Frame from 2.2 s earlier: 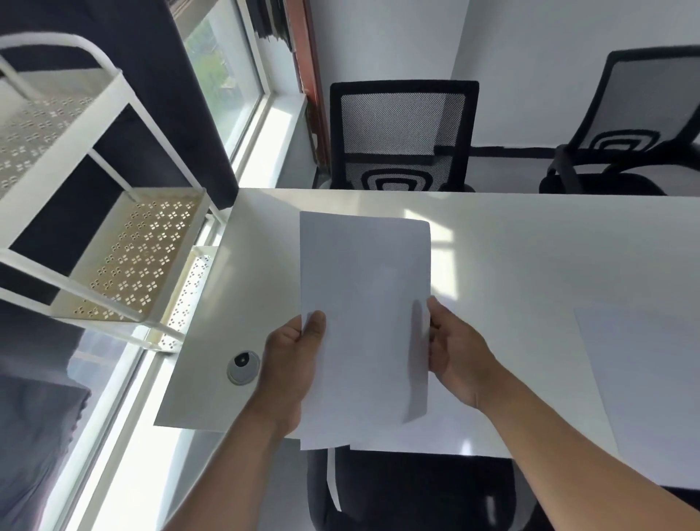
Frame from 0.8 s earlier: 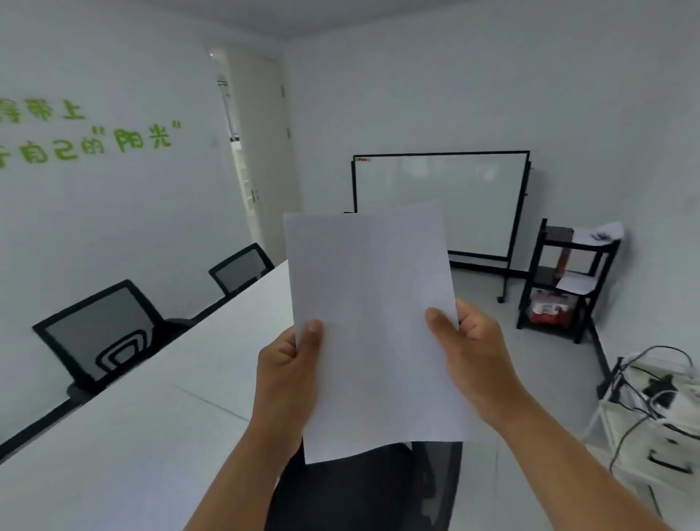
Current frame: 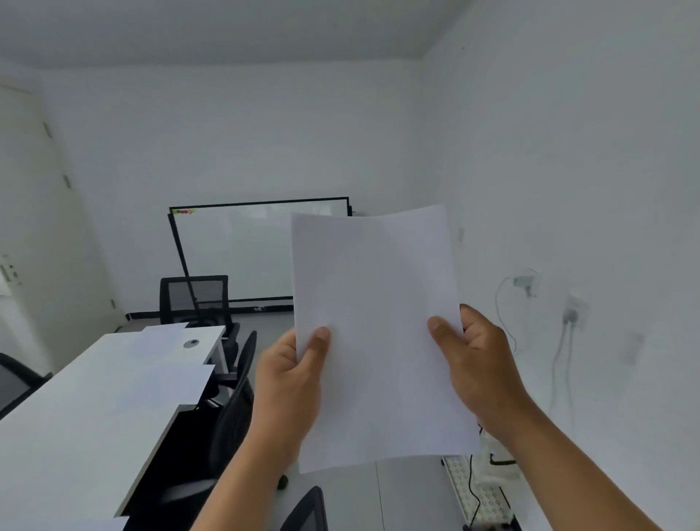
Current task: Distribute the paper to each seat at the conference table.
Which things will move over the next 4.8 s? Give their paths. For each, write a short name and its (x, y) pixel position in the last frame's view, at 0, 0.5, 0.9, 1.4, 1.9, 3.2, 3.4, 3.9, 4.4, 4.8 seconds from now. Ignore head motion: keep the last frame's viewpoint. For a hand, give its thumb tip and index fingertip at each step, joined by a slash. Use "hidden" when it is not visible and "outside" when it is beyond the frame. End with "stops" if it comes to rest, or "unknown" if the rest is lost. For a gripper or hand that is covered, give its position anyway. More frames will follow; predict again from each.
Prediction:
stack of white paper: (381, 337) (441, 266) (441, 244) (395, 214) (367, 200) (278, 193) (266, 191) (224, 198) (188, 196) (157, 194)
left hand: (320, 329)/(335, 332) (398, 261)/(408, 265) (408, 235)/(418, 241) (371, 207)/(379, 208) (349, 197)/(355, 200) (266, 192)/(270, 192) (255, 190)/(258, 192) (214, 198)/(217, 198) (180, 196)/(183, 197) (150, 193)/(154, 194)
right hand: (434, 316)/(426, 325) (481, 253)/(480, 265) (471, 235)/(468, 242) (415, 206)/(411, 210) (382, 192)/(379, 194) (285, 188)/(284, 192) (273, 185)/(272, 189) (229, 193)/(228, 196) (194, 191)/(193, 195) (159, 192)/(164, 196)

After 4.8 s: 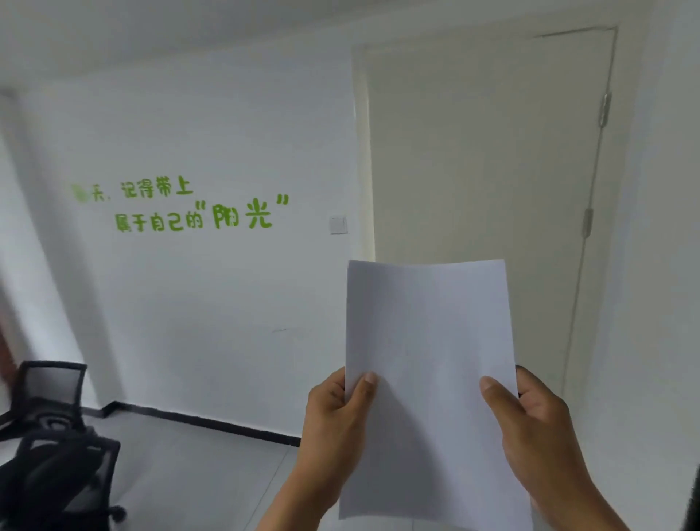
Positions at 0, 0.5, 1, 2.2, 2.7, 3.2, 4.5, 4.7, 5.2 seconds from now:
stack of white paper: (432, 392) (338, 307) (273, 293) (112, 298) outside outside outside outside outside
left hand: (370, 373)/(385, 389) (301, 303)/(312, 309) (244, 295)/(251, 301) (84, 307)/(91, 306) outside outside outside outside outside
right hand: (484, 382)/(509, 414) (365, 289)/(367, 300) (293, 285)/(304, 294) (123, 286)/(124, 291) (2, 334)/(1, 336) outside outside outside outside

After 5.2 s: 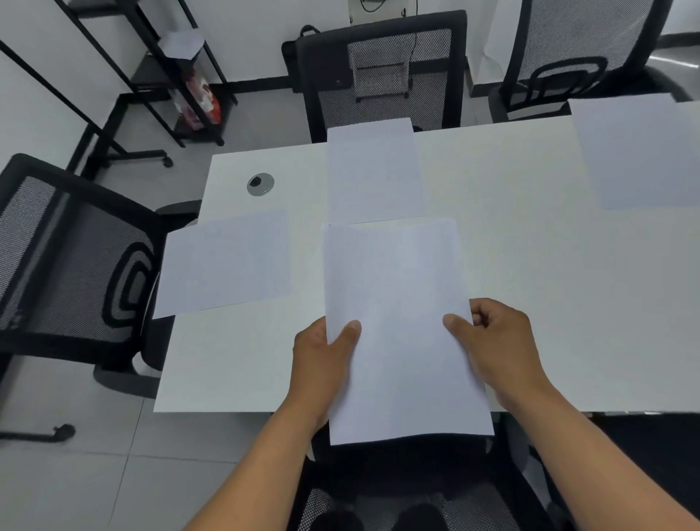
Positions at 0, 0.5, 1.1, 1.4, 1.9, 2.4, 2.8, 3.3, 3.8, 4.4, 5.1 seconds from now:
stack of white paper: (400, 328) (391, 330) (323, 297) (320, 282) (314, 259) (327, 278) (343, 278) (368, 282) (429, 311) (583, 454) hidden
white paper sheet: hidden hidden (438, 342) (434, 333) (419, 341) (416, 338) (424, 341) (450, 401) stops
left hand: (356, 321)/(361, 316) (326, 317)/(342, 324) (277, 287)/(293, 294) (268, 273)/(283, 290) (260, 256)/(278, 266) (297, 265)/(309, 287) (310, 268)/(326, 285) (326, 268)/(342, 286) (351, 279)/(367, 307) (447, 374)/(461, 404) unknown
right hand: (448, 317)/(452, 324) (451, 321)/(454, 335) (475, 331)/(483, 344) (461, 324)/(473, 338) (454, 326)/(470, 334) (449, 323)/(463, 334) (445, 321)/(477, 318) (444, 255)/(408, 265) (510, 280)/(515, 296) outside unknown

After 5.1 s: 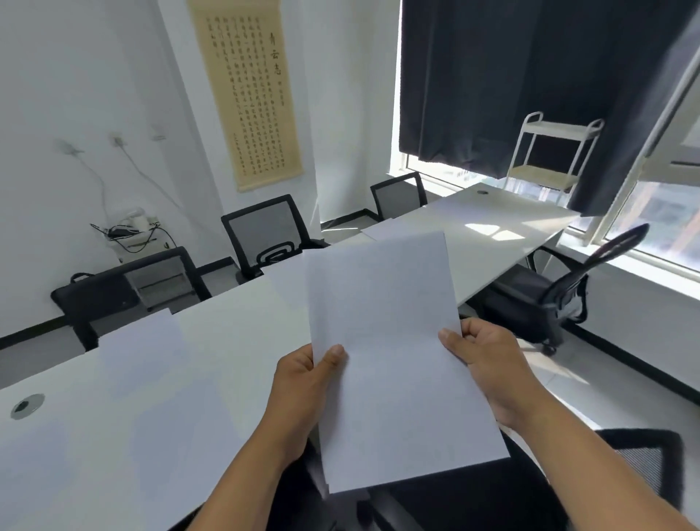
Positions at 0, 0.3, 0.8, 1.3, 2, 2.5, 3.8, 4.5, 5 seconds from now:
stack of white paper: (396, 361) (483, 348) (480, 348) (423, 338) (387, 346) (360, 348) (332, 347) (374, 323) (460, 275)
left hand: (337, 346)/(349, 351) (440, 345)/(444, 351) (448, 346)/(445, 351) (388, 342)/(395, 346) (356, 348)/(364, 358) (334, 352)/(343, 358) (307, 352)/(315, 354) (345, 325)/(356, 336) (426, 270)/(435, 285)
right hand: (443, 333)/(437, 337) (516, 317)/(514, 328) (502, 317)/(514, 332) (446, 313)/(466, 320) (409, 326)/(424, 322) (399, 317)/(410, 317) (393, 315)/(404, 313) (396, 304)/(416, 313) (492, 260)/(487, 269)

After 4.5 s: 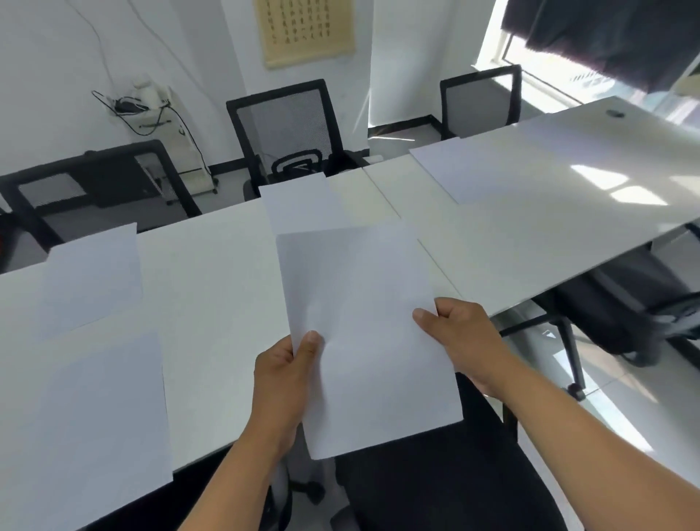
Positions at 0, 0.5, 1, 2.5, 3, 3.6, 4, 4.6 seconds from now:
stack of white paper: (366, 337) (648, 357) hidden hidden hidden outside outside outside
left hand: (313, 332)/(327, 354) (488, 307)/(502, 344) unknown
right hand: (415, 310)/(448, 333) (687, 316)/(655, 331) unknown

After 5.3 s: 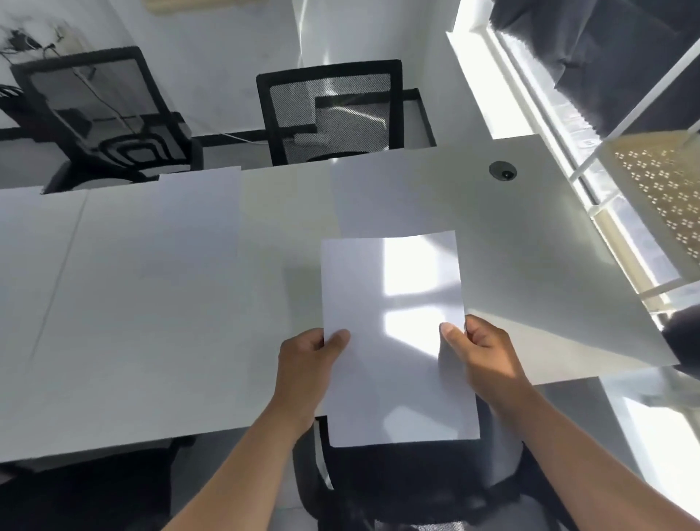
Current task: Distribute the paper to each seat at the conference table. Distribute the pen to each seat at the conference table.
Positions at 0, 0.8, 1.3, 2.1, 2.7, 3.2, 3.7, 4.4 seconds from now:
stack of white paper: (396, 337) (389, 342) (387, 341) (379, 354) (379, 354) hidden hidden hidden
left hand: (346, 329)/(332, 361) (343, 341)/(324, 356) (345, 334)/(318, 355) (312, 319)/(297, 333) outside unknown
right hand: (447, 326)/(479, 347) (429, 329)/(448, 342) (426, 327)/(453, 341) (385, 311)/(412, 304) (123, 326)/(179, 207) unknown

